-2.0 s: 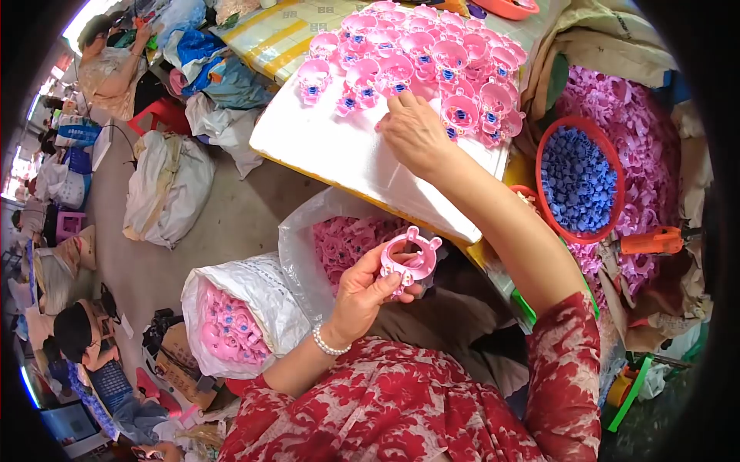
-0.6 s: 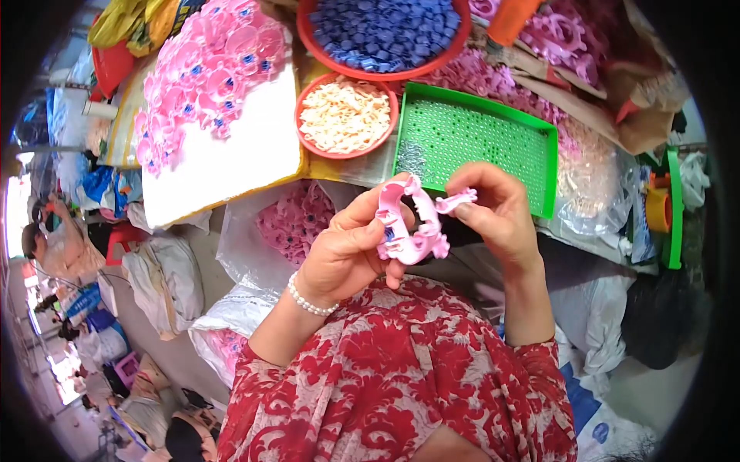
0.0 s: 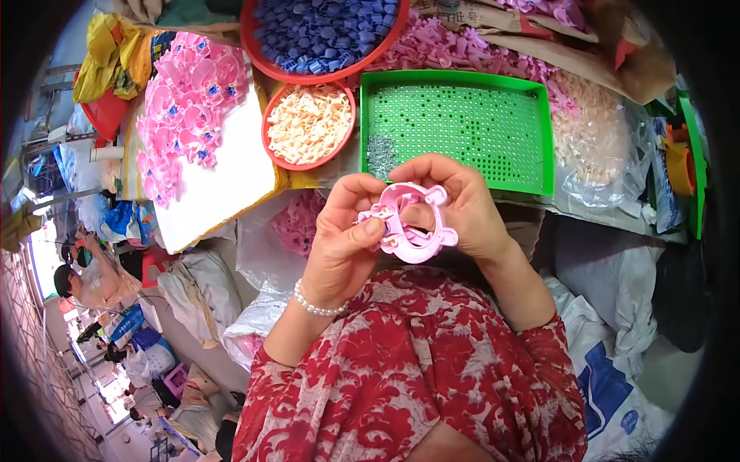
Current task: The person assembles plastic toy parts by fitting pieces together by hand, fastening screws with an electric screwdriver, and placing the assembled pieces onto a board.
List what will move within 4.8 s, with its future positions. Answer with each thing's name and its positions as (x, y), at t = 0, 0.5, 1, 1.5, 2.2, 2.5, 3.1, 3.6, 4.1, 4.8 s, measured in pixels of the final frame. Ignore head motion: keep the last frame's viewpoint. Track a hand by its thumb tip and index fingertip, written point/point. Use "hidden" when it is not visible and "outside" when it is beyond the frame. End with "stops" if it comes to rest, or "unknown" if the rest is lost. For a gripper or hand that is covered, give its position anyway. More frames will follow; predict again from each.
pink bear-shaped toy shell: (412, 222) (381, 209) (371, 233) (392, 246) (405, 250) (424, 237) (422, 233) (429, 241) (422, 270) (440, 291)
small pink toy arm: (422, 197) (436, 194) (445, 219) (464, 222) (462, 227) (458, 220) (456, 226) (455, 233) (455, 251) (459, 264)
left hand: (378, 214)/(376, 179) (366, 217)/(382, 179) (312, 212)/(400, 225) (405, 231)/(412, 223) (394, 221)/(414, 226) (390, 228)/(421, 213) (396, 210)/(430, 213) (416, 227)/(435, 225) (425, 247)/(436, 247) (424, 268)/(434, 253)
right hand: (407, 215)/(397, 180) (435, 210)/(431, 173) (443, 240)/(447, 198) (458, 247)/(464, 211) (457, 245)/(465, 217) (454, 240)/(458, 214) (450, 240)/(460, 215) (455, 245)/(462, 228) (454, 257)/(464, 242) (460, 263)/(462, 251)

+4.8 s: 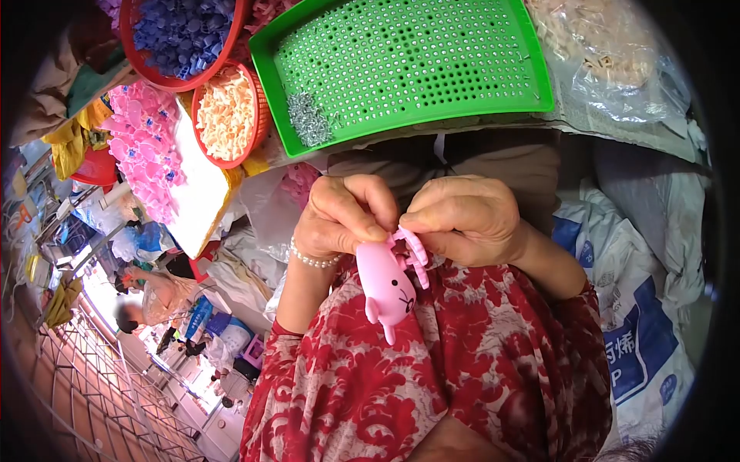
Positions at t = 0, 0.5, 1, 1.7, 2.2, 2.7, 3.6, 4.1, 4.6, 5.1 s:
pink bear-shaped toy shell: (385, 284) (393, 276) (385, 272) (387, 276) (388, 262) (387, 259) (360, 240) (337, 247) (344, 246) (346, 239)
left hand: (361, 257)/(369, 236) (368, 252)/(377, 229) (364, 247)/(372, 227) (360, 253)/(372, 232) (359, 249)/(377, 225) (355, 251)/(369, 225) (322, 264)/(338, 228) (307, 268)/(319, 237) (314, 266)/(324, 238) (316, 258)/(328, 226)
right hand: (415, 239)/(409, 226) (416, 237)/(410, 223) (405, 237)/(399, 217) (409, 244)/(400, 227) (405, 239)/(396, 219) (402, 242)/(403, 217) (354, 236)/(368, 206) (326, 241)/(351, 222) (339, 236)/(356, 224) (335, 233)/(357, 215)

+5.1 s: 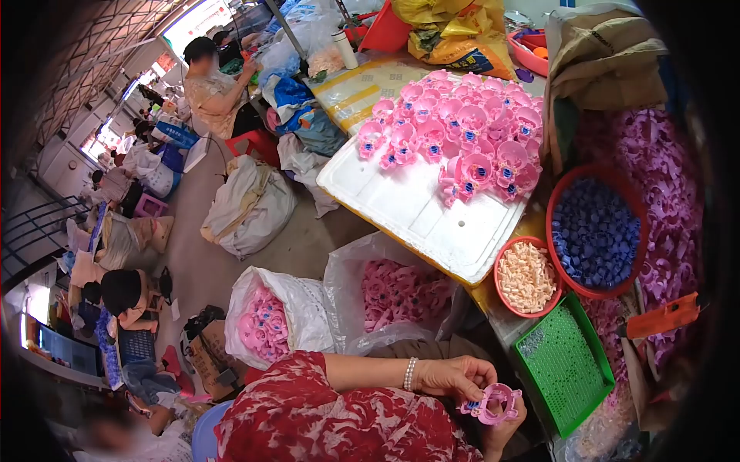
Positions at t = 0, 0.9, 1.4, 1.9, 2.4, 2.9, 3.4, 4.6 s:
pink bear-shaped toy shell: (494, 404) (486, 385) (476, 395) (499, 417) (513, 435) (518, 440) (532, 455) (556, 376)
left hand: (481, 396)/(493, 389) (471, 384)/(484, 380) (460, 396)/(478, 388) (484, 421)/(499, 411) (500, 442)/(517, 427) (505, 446)/(523, 430) (522, 458)/(532, 449) (549, 380)/(573, 348)
right hand: (496, 397)/(495, 397) (501, 397)/(506, 393) (483, 388)/(486, 385) (481, 393)/(482, 389) (503, 407)/(491, 402) (505, 412)/(493, 407) (518, 399)/(510, 392) (539, 459)/(541, 450)

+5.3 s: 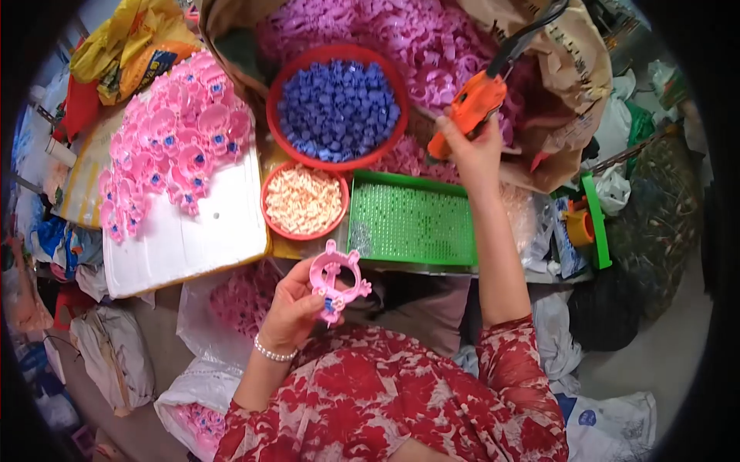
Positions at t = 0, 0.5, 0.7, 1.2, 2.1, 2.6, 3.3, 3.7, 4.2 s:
pink bear-shaped toy shell: (334, 278) (353, 266) (346, 268) (383, 273) (327, 227) (380, 263) (404, 276) (406, 273) (414, 265)
orange electric screwdriver: (467, 112) (477, 137) (467, 143) (495, 179) (494, 184) (497, 189) (495, 216) (501, 216) (511, 257)
left hand: (324, 296)/(330, 256) (339, 287)/(342, 242) (331, 288)/(336, 244) (371, 297)/(377, 251) (326, 265)/(309, 207) (376, 292)/(364, 244) (399, 301)/(392, 259) (398, 299)/(391, 256) (406, 289)/(398, 249)
right hand: (444, 117)/(462, 101) (463, 152)/(474, 125) (454, 153)/(456, 123) (484, 187)/(488, 151) (480, 199)/(483, 180) (490, 191)/(471, 176) (489, 220)/(466, 196) (503, 223)/(470, 195) (559, 288)/(495, 214)

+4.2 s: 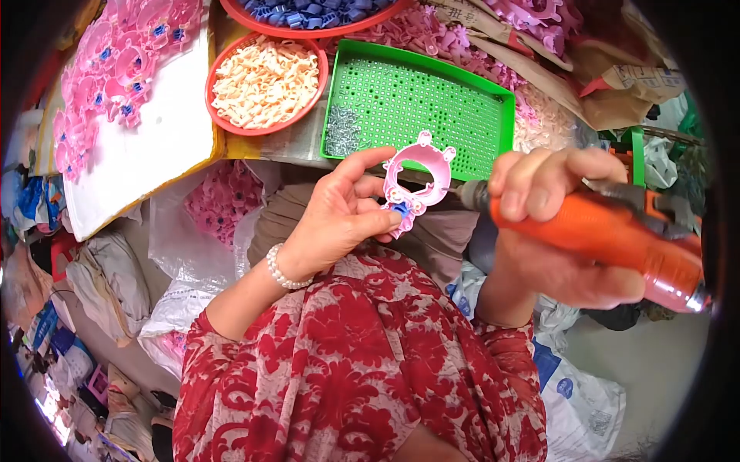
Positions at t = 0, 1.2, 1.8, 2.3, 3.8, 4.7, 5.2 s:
pink bear-shaped toy shell: (416, 180) (409, 181) (381, 207) (224, 193) hidden hidden hidden
orange electric screwdriver: (592, 237) (521, 239) (568, 244) (562, 233) (557, 194) (562, 143) (550, 143)
pink bear-shaped toy shell: hidden hidden hidden (128, 107) (116, 128) (319, 191) (381, 202)
left hand: (400, 216)/(396, 153) (398, 220)/(397, 180) (362, 239)/(371, 195) (227, 228)/(216, 206) (111, 154)/(93, 129) (311, 236)/(331, 180) (380, 245)/(386, 193)
right hand: (634, 318)/(590, 147) (543, 304)/(474, 180) (605, 303)/(554, 148) (581, 274)/(523, 140) (554, 224)/(511, 130) (557, 153)/(517, 97) (533, 143)/(509, 103)

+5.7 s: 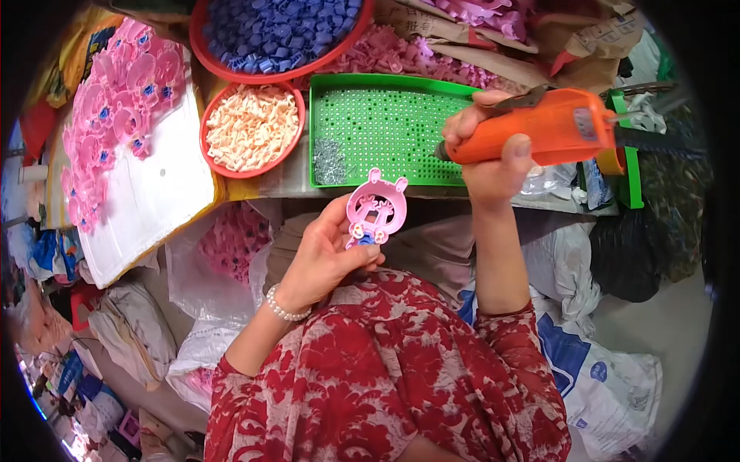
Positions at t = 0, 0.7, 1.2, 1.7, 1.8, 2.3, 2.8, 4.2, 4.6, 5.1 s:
orange electric screwdriver: (528, 131) (522, 250) (497, 254) (569, 235) (573, 185) (520, 128) (532, 133) (483, 252) (538, 246) (541, 207)
pink bear-shaped toy shell: (376, 211) (384, 205) (384, 206) (405, 216) (409, 217) (409, 217) (414, 217) (404, 206) (409, 210) (341, 228)
left hand: (377, 247)/(372, 200) (385, 241)/(380, 200) (389, 242)/(379, 203) (403, 250)/(399, 210) (406, 251)/(402, 209) (410, 258)/(404, 207) (409, 249)/(409, 206) (404, 243)/(404, 220) (407, 242)/(409, 215) (340, 254)/(334, 225)
right hand: (528, 143)/(477, 92) (545, 316)/(469, 188) (506, 306)/(431, 205) (591, 297)/(529, 173) (597, 226)/(529, 121) (515, 133)/(474, 95) (532, 140)/(482, 94) (489, 300)/(425, 204) (570, 306)/(508, 177) (573, 249)/(505, 138)

